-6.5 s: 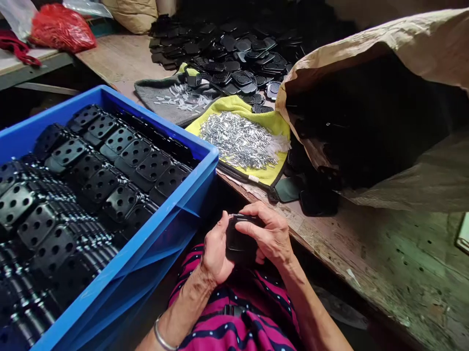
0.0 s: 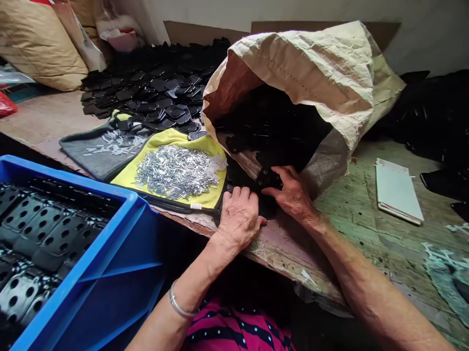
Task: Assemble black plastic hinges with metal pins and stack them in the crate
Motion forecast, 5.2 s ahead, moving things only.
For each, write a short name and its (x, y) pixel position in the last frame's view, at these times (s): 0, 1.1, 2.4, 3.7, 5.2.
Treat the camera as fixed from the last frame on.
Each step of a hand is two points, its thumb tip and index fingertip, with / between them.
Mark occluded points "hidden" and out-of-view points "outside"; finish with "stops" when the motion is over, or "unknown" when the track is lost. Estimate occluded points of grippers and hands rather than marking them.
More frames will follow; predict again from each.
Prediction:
black plastic hinge: (264, 207) (266, 219) (187, 255) (195, 256) (190, 261)
small metal pin: hidden hidden (214, 178) (197, 232) hidden
left hand: (262, 219)/(253, 200) (262, 228)/(263, 210) (192, 242)/(196, 236) (200, 261)/(202, 242) (191, 241)/(200, 245)
right hand: (265, 185)/(267, 168) (274, 184)/(272, 172) (216, 181)/(217, 181) (196, 233)/(201, 229) (191, 254)/(189, 243)

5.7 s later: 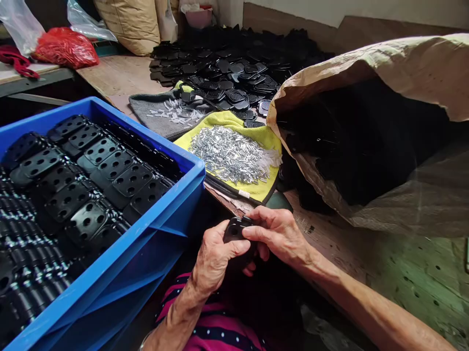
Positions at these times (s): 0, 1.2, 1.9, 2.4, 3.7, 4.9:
black plastic hinge: (239, 241) (233, 228) (257, 212) (256, 210) (231, 236) (214, 246)
left hand: (251, 241)/(248, 232) (241, 227)/(239, 226) (238, 211)/(243, 216) (239, 215)/(245, 215) (230, 212)/(247, 222) (205, 217)/(220, 227)
right hand: (243, 230)/(242, 227) (266, 179)/(266, 182) (267, 201)/(269, 203) (262, 202)/(263, 196) (265, 181)/(266, 184) (233, 225)/(230, 218)

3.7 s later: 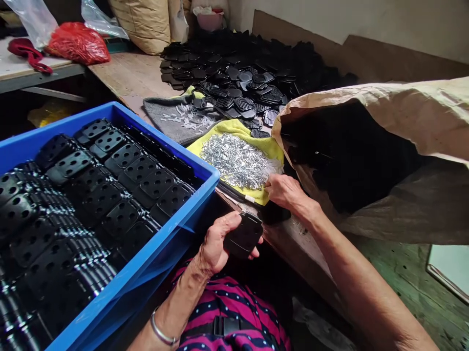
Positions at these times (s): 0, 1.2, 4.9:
black plastic hinge: (243, 235) (226, 242) hidden
left hand: (242, 215)/(255, 224) (218, 218)/(232, 227) unknown
right hand: (269, 188)/(269, 190) (243, 226)/(242, 220) (240, 222)/(241, 230)

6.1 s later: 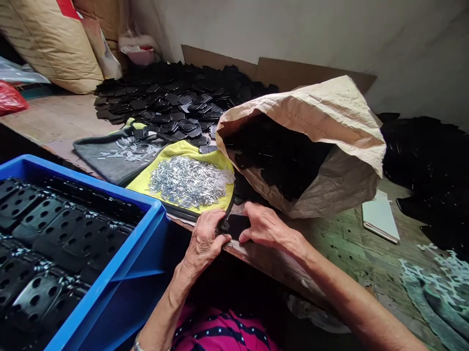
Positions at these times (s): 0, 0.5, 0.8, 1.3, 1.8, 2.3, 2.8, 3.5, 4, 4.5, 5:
black plastic hinge: (237, 226) (234, 225) (231, 223) (226, 224) (209, 247) (204, 255) (202, 263) (204, 278) (202, 284) (202, 277) (205, 278)
perforated black hinge plate: hidden hidden (271, 170) (237, 220) hidden hidden hidden hidden hidden hidden hidden
left hand: (227, 234)/(228, 214) (226, 207)/(238, 209) (218, 206)/(237, 212) (206, 207)/(231, 206) (211, 234)/(215, 232) (203, 238)/(208, 241) (205, 248)/(208, 246) (209, 275)/(212, 258) (211, 286)/(213, 262) (211, 277)/(212, 258) (213, 279)/(216, 258)
right hand: (245, 232)/(248, 221) (255, 191)/(263, 197) (264, 178)/(273, 173) (239, 216)/(242, 211) (217, 242)/(219, 244) (228, 189)/(229, 191) (226, 191)/(225, 192) (205, 249)/(212, 243) (211, 249)/(213, 249) (208, 245)/(210, 248) (215, 248)/(210, 246)

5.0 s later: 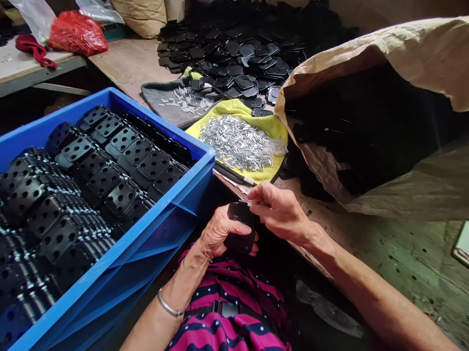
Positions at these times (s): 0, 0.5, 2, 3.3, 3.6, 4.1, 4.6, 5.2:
black plastic hinge: (241, 228) (238, 230) (248, 242) (247, 229) (247, 223) (240, 219) (244, 189) (259, 192)
left hand: (250, 232)/(253, 216) (247, 236)/(250, 220) (251, 245)/(257, 243) (256, 235)/(257, 227) (257, 230)/(254, 222) (250, 221)/(246, 218) (250, 197)/(248, 196) (249, 196)/(250, 199)
right hand: (255, 207)/(250, 203) (249, 209)/(249, 202) (257, 214)/(247, 218) (248, 223)/(257, 219) (252, 214)/(258, 220) (267, 165)/(268, 169) (269, 170)/(266, 167) (269, 180)/(270, 180)

